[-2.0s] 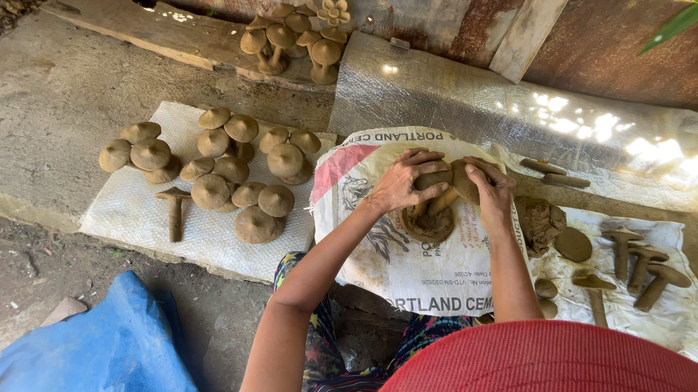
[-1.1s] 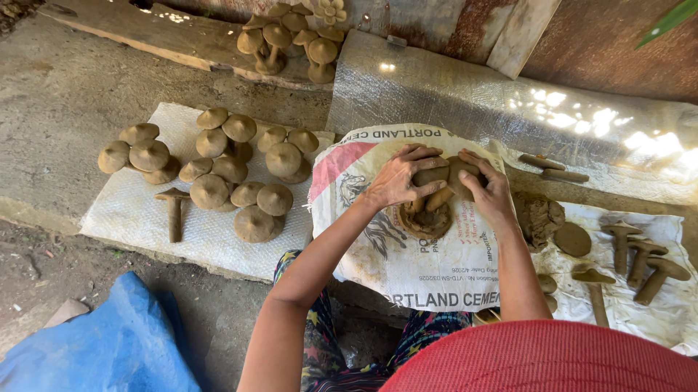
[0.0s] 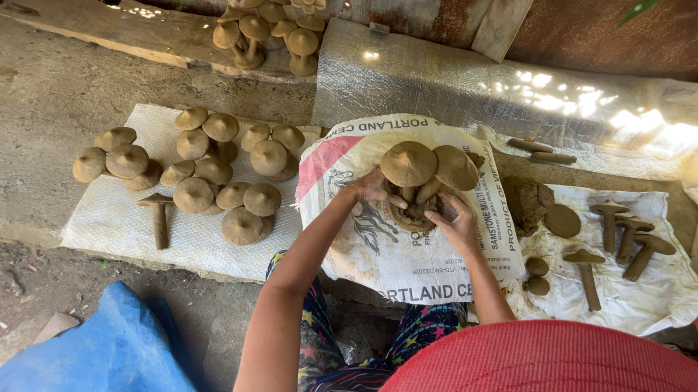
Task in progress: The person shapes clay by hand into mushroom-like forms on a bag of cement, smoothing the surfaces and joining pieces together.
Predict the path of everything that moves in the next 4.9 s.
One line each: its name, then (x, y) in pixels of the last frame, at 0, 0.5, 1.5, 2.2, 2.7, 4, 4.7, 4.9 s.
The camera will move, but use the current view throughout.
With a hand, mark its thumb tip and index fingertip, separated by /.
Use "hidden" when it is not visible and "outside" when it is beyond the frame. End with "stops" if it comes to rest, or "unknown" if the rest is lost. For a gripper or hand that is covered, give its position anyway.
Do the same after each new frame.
clay mushroom with long stem: (586, 269) (586, 269) (586, 269) (586, 269) (586, 269) (609, 267) (435, 251) (450, 250)
left hand: (406, 211)/(404, 161) (406, 209)/(405, 167) (409, 210)/(401, 171) (406, 205)/(397, 190) (393, 210)/(386, 191) (381, 239)/(382, 220) (433, 278)/(426, 232) (439, 276)/(438, 238)
right hand: (426, 215)/(438, 195) (425, 214)/(438, 196) (427, 214)/(440, 196) (427, 214)/(441, 196) (481, 213)/(488, 213) (548, 261)/(562, 251) (453, 272)/(463, 251) (521, 300)/(532, 295)

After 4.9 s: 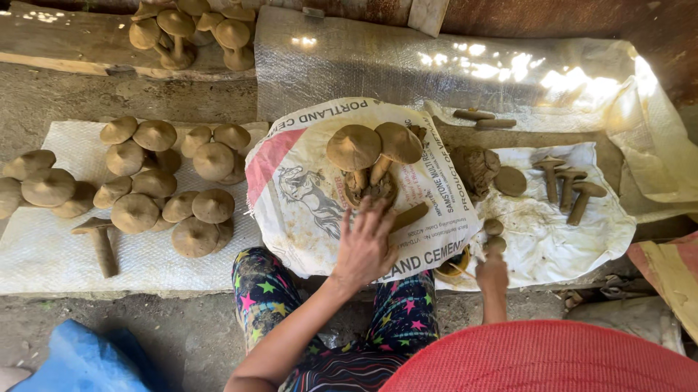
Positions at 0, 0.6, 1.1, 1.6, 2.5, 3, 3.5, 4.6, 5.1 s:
clay mushroom with long stem: (401, 221) (377, 217) (376, 219) (374, 218) (376, 219) (375, 217) (379, 221) (438, 190) (411, 194)
small knife: hidden (502, 247) (440, 221) (439, 216) (433, 217) (474, 210) hidden hidden hidden
left hand: (397, 247)/(390, 210) (403, 217)/(409, 196) (415, 219)/(413, 201) (416, 218)/(413, 199) (416, 219)/(414, 200) (414, 216)/(416, 194) (415, 248)/(443, 227) (340, 220)/(344, 214) (381, 208)/(383, 183)
right hand: (479, 250)/(487, 244) (514, 269)/(516, 270) (449, 255)/(454, 237) (443, 252)/(451, 230) (438, 247)/(445, 224) (470, 235)/(470, 223) (505, 218)/(508, 215) (430, 193)/(433, 173) (401, 207)/(411, 188)

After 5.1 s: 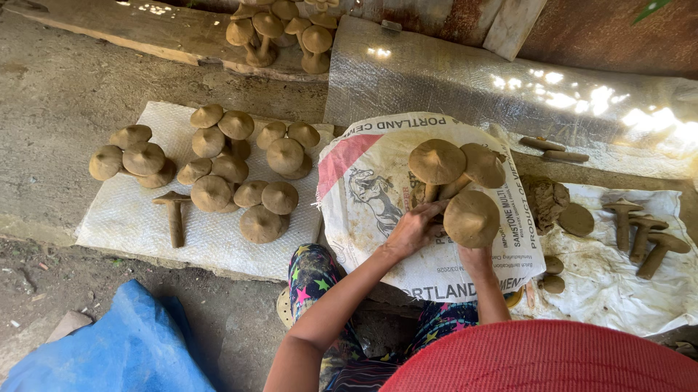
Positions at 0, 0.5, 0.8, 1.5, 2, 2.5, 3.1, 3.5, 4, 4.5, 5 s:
clay mushroom with long stem: (471, 218) (464, 210) (465, 212) (463, 208) (461, 209) (461, 206) (461, 204) (461, 206) (464, 201) stops
left hand: (439, 226)/(446, 202) (437, 217)/(441, 203) (394, 192)/(407, 195) (478, 166)/(498, 156) (472, 171)/(488, 160) (477, 168)/(491, 152) (475, 171)/(487, 155) (476, 187)/(489, 152) (456, 217)/(491, 150) stops
right hand: (457, 230)/(471, 212) (452, 224)/(457, 216) (454, 227)/(460, 212) (450, 224)/(453, 214) (449, 225)/(452, 213) (427, 219)/(459, 192) (431, 215)/(453, 194) (433, 236)/(478, 192) (438, 226)/(456, 206) (437, 210)/(472, 182) (435, 210)/(463, 191)

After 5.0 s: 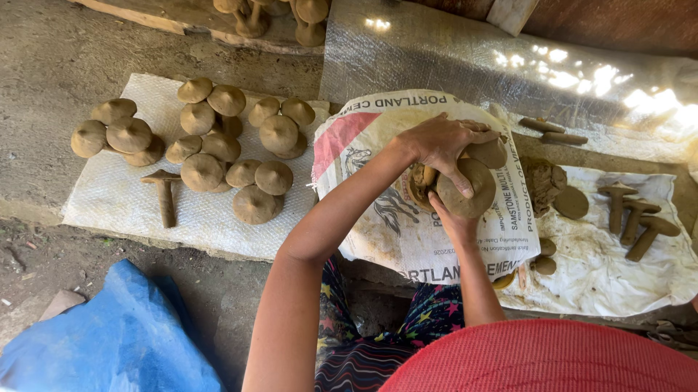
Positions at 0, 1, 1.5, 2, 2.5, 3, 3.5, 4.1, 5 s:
clay mushroom with long stem: (466, 188) (448, 184) (456, 185) (460, 182) (457, 183) stops
left hand: (458, 204)/(493, 136) (445, 201)/(483, 135) (444, 195)/(484, 130) (447, 194)/(482, 131) (448, 195)/(483, 128) (440, 202)/(479, 136) (441, 196)/(480, 130) (442, 200)/(481, 134) (447, 195)/(485, 134)
right hand: (434, 194)/(463, 175) (445, 207)/(464, 187) (443, 207)/(452, 186) (441, 204)/(449, 191) (445, 192)/(456, 179) (446, 191)/(454, 177) (451, 190)/(457, 184) (453, 198)/(454, 195) (441, 190)/(464, 180)

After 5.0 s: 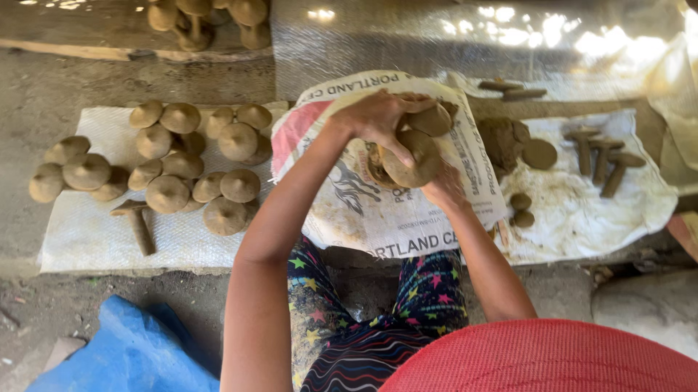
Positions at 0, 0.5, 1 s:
left hand: (407, 171)/(434, 103) (404, 171)/(435, 96) (390, 177)/(413, 93)
right hand: (407, 167)/(429, 152) (547, 183)/(546, 184) (508, 162)/(524, 151)

